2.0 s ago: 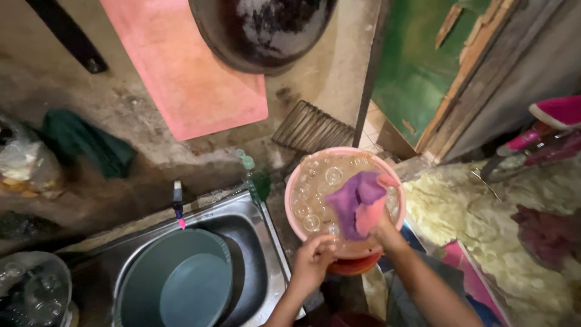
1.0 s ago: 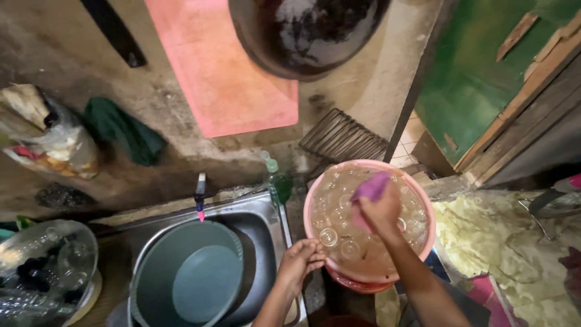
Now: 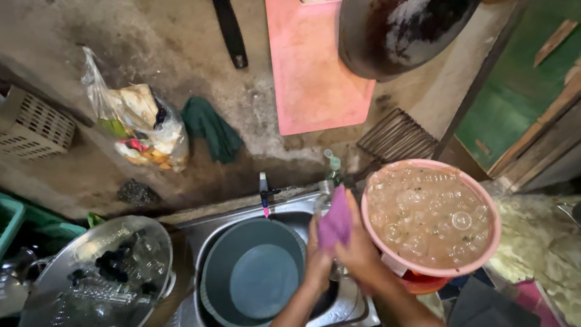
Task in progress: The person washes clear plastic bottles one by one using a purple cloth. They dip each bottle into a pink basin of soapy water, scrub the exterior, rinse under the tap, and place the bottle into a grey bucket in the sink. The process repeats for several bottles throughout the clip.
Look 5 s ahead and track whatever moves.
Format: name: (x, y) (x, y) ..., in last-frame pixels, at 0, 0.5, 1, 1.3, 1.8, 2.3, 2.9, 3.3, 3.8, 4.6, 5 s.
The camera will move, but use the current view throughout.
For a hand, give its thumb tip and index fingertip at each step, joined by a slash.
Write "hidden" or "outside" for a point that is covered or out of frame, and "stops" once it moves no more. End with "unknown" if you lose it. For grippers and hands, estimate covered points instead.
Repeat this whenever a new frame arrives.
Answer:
purple and pink cloth: (336, 221) (353, 215) (350, 211) (355, 214) (307, 237) (312, 229) (328, 233) (327, 233) (303, 247) (266, 245) (272, 260)
clear plastic bottle: (329, 227) (339, 255) (345, 260) (334, 235) (307, 224) (309, 221) (328, 251) (320, 249) (303, 243) (275, 232) (272, 241)
left hand: (336, 230)/(320, 209) (342, 255)/(332, 237) (341, 274)/(343, 243) (322, 247)/(316, 219) (289, 221)/(311, 216) (308, 253)/(290, 214) (319, 259)/(311, 221) (314, 248)/(310, 227) (298, 236)/(310, 231) (255, 216)/(283, 216) (258, 225)/(279, 221)
right hand: (337, 237)/(348, 198) (349, 202)/(342, 197) (351, 192)/(339, 203) (352, 194)/(345, 197) (312, 221)/(316, 193) (309, 226)/(319, 204) (330, 195)/(321, 202) (317, 208)/(313, 206) (296, 223)/(291, 196) (271, 270)/(267, 237) (271, 264)/(271, 238)

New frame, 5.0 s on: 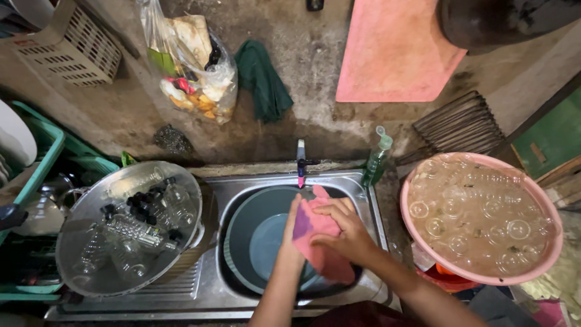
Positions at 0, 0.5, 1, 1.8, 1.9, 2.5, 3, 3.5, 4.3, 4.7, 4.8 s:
purple and pink cloth: (316, 234) (331, 229) (328, 258) (339, 228) (345, 226) (406, 230) (447, 210) (445, 204) (418, 192) (406, 171) (414, 203)
clear plastic bottle: (304, 213) (298, 222) (292, 230) stops
clear plastic bottle: hidden hidden hidden hidden hidden hidden hidden hidden (396, 188) (399, 210) (398, 197)
left hand: (298, 195)/(320, 195) (311, 209)/(315, 209) (290, 211)/(272, 210) (336, 240)/(337, 234) (341, 230)/(334, 217) (398, 224)/(400, 218) (412, 193)/(404, 181) (427, 184)/(434, 154) (387, 190)/(393, 188) (392, 202)/(394, 199) (394, 204)/(391, 195)
right hand: (314, 239)/(318, 212) (321, 202)/(312, 194) (329, 235)/(322, 236) (349, 208)/(346, 201) (361, 205)/(368, 201) (406, 226)/(400, 220) (463, 201)/(453, 194) (456, 197)/(444, 190) (416, 212)/(408, 207) (406, 181)/(402, 163) (411, 177)/(402, 167)

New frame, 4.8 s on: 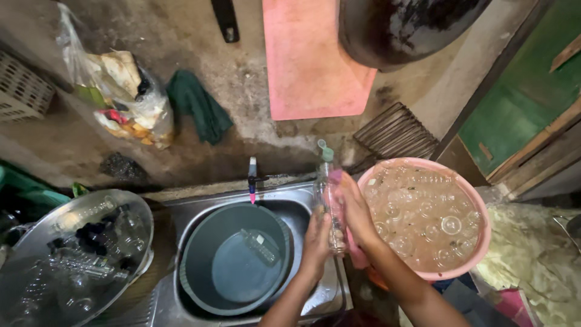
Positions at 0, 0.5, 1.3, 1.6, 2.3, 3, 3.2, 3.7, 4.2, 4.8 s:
purple and pink cloth: (345, 213) (323, 219) (289, 221) (285, 225) (285, 231) (278, 222) (294, 218) (291, 229) (249, 221) (270, 215)
clear plastic bottle: (331, 209) (307, 237) (273, 254) (266, 233) (269, 237) (274, 250) (276, 251) (272, 244) (247, 251) (271, 252)
left hand: (326, 216)/(327, 207) (299, 234)/(312, 225) (283, 257)/(285, 225) (270, 229)/(265, 210) (254, 224)/(268, 215) (259, 229)/(289, 231) (276, 240)/(276, 221) (279, 238)/(270, 210) (245, 210)/(258, 204) (265, 234)/(266, 219)
right hand: (338, 189)/(333, 179) (316, 195)/(313, 180) (293, 198)/(288, 195) (283, 208)/(281, 195) (275, 202)/(275, 189) (280, 197)/(274, 193) (290, 198)/(287, 198) (292, 199)/(284, 195) (237, 256)/(237, 239) (260, 209)/(262, 187)

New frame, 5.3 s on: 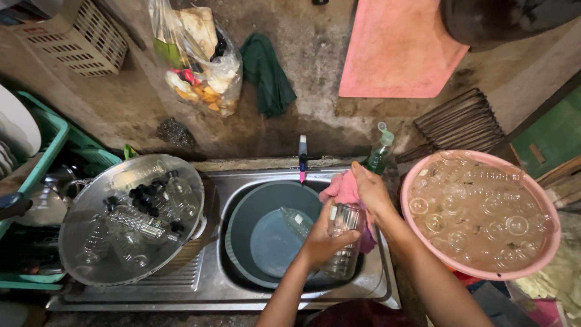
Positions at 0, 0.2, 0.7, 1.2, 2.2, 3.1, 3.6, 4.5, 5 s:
purple and pink cloth: (349, 198) (355, 199) (338, 262) (348, 260) (505, 267) (532, 270) (513, 245) (419, 181) (424, 193)
clear plastic bottle: (343, 236) (341, 236) (303, 261) (306, 258) (269, 242) stops
clear plastic bottle: hidden hidden hidden hidden hidden (437, 219) (439, 208) (410, 211) (409, 225)
left hand: (356, 235)/(334, 197) (352, 242)/(336, 200) (304, 241)/(308, 247) (303, 237)/(305, 236) (438, 233)/(431, 215) (447, 229)/(440, 203) (431, 212)/(413, 204) (409, 212)/(394, 185) (420, 238)/(408, 203)
right hand: (355, 166)/(344, 175) (360, 174)/(353, 176) (319, 238)/(315, 235) (333, 231)/(330, 234) (507, 230)/(501, 234) (535, 237)/(529, 247) (509, 217)/(504, 216) (425, 150)/(422, 136) (424, 166)/(422, 159)

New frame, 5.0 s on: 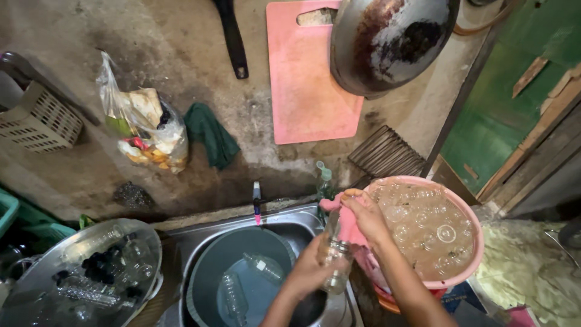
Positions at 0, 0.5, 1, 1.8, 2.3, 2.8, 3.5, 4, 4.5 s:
purple and pink cloth: (350, 223) (379, 185) (360, 222) (347, 239) (339, 219) (339, 226) (336, 228) (292, 243) (287, 245)
clear plastic bottle: (336, 253) (353, 237) (345, 233) (333, 240) (330, 244) (319, 241) (327, 247) (293, 254) (291, 243)
left hand: (344, 262)/(335, 234) (355, 254)/(357, 229) (347, 251)/(345, 228) (317, 233)/(321, 222) (321, 232)/(320, 218) (335, 250)/(315, 222) (316, 234)/(315, 222) (279, 230)/(298, 228) (278, 235)/(294, 233)
right hand: (344, 199)/(343, 194) (398, 160)/(387, 157) (363, 236)/(356, 219) (347, 207)/(336, 206) (323, 199)/(325, 183) (329, 204)/(331, 198) (336, 199)/(328, 201) (287, 266)/(290, 237) (292, 270)/(290, 239)

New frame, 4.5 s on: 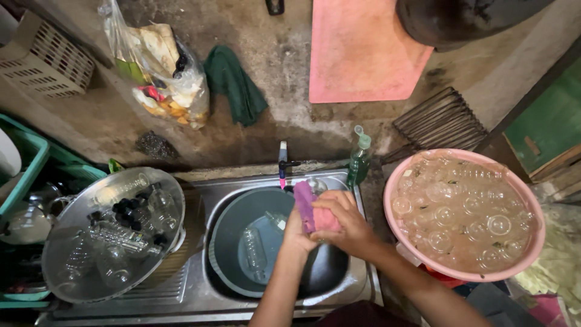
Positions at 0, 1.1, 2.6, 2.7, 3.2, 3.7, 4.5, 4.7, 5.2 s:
purple and pink cloth: (314, 211) (329, 243) (455, 241) (465, 244) (475, 248) (461, 238) (343, 185) (353, 182) (343, 154)
clear plastic bottle: (316, 204) (291, 236) (283, 254) stops
clear plastic bottle: hidden hidden (424, 233) (434, 234) (434, 223) (420, 223) (346, 221) (345, 202) (339, 196)
left hand: (303, 194)/(320, 194) (282, 225)/(281, 227) (426, 237)/(427, 231) (437, 241)/(434, 229) (444, 244)/(431, 215) (405, 218)/(396, 210) (326, 207)/(338, 198) (329, 203)/(332, 192) (328, 195)/(325, 179)
right hand: (317, 237)/(318, 205) (318, 237)/(320, 237) (459, 229)/(455, 218) (469, 231)/(466, 219) (480, 238)/(473, 233) (466, 224)/(463, 214) (349, 203)/(346, 190) (363, 185)/(356, 179) (348, 152)/(350, 140)

